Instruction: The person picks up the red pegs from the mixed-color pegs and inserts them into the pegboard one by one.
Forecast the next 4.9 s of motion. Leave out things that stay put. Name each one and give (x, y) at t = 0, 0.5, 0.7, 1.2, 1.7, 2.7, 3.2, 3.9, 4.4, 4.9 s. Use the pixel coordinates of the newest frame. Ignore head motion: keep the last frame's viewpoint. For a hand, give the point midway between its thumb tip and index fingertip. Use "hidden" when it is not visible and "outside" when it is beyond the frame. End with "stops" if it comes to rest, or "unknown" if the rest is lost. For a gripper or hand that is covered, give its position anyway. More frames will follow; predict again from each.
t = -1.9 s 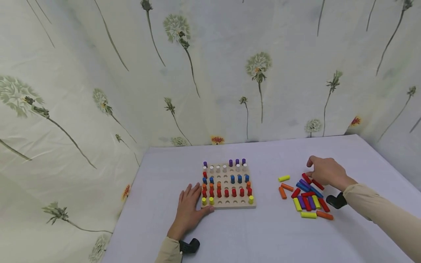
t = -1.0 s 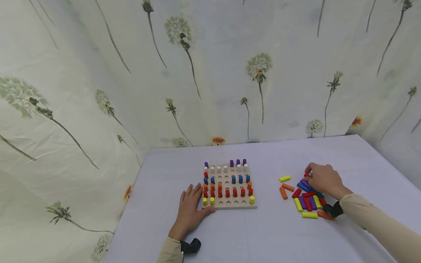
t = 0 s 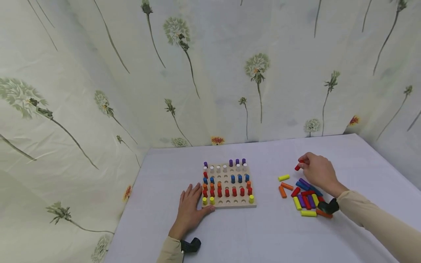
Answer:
red peg: (299, 167) (292, 167) (288, 167) (273, 167) (256, 168) (228, 168) (218, 171) (214, 174) stops
right hand: (304, 163) (298, 164) (295, 164) (281, 165) (266, 165) (237, 163) (226, 166) (221, 170) (219, 170) (217, 172)

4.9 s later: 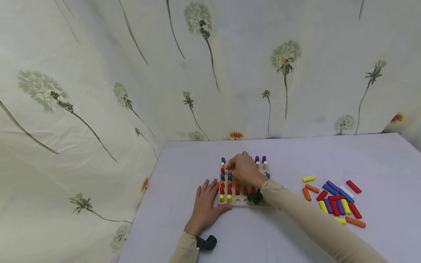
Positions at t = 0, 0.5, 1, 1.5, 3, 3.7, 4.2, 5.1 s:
red peg: (322, 195) (322, 195) (322, 195) hidden (325, 194) (322, 200) (311, 187) (274, 169)
right hand: (235, 169) (236, 169) (241, 166) (278, 170) (328, 196) (330, 195) (319, 182) (286, 167)

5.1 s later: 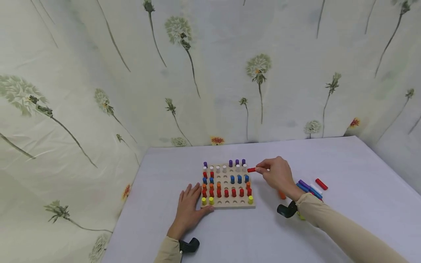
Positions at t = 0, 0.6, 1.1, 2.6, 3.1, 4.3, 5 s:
red peg: (252, 169) (239, 167) (230, 167) (220, 175) hidden (218, 175) (218, 175)
right hand: (263, 167) (249, 163) (240, 164) (226, 170) (223, 172) (263, 173) (305, 196)

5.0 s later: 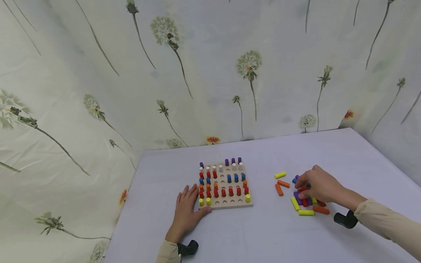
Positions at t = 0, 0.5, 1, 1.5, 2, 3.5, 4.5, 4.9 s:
red peg: (305, 202) (302, 200) (301, 201) (300, 201) (288, 189) (243, 165) (225, 171) (226, 171)
right hand: (301, 192) (302, 197) (300, 197) (299, 192) (293, 183) (251, 160) (233, 165) (232, 166)

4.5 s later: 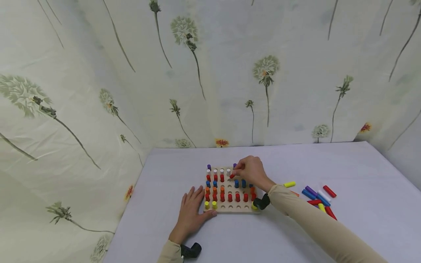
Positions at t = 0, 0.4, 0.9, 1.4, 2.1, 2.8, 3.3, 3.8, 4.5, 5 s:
right hand: (241, 170) (241, 171) (238, 170) (235, 172) (236, 174) (233, 176) (232, 174) (262, 172) (314, 197) (311, 203)

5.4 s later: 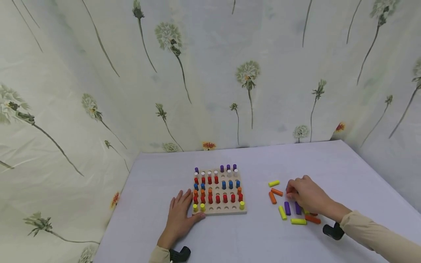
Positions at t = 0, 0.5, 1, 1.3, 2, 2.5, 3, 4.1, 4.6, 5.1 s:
red peg: (291, 196) (287, 193) (274, 185) (262, 179) (236, 172) (227, 176) (224, 178) hidden hidden (223, 178)
right hand: (292, 194) (287, 187) (279, 180) (269, 176) (245, 168) (234, 171) (232, 173) (229, 175) (228, 177) (243, 173)

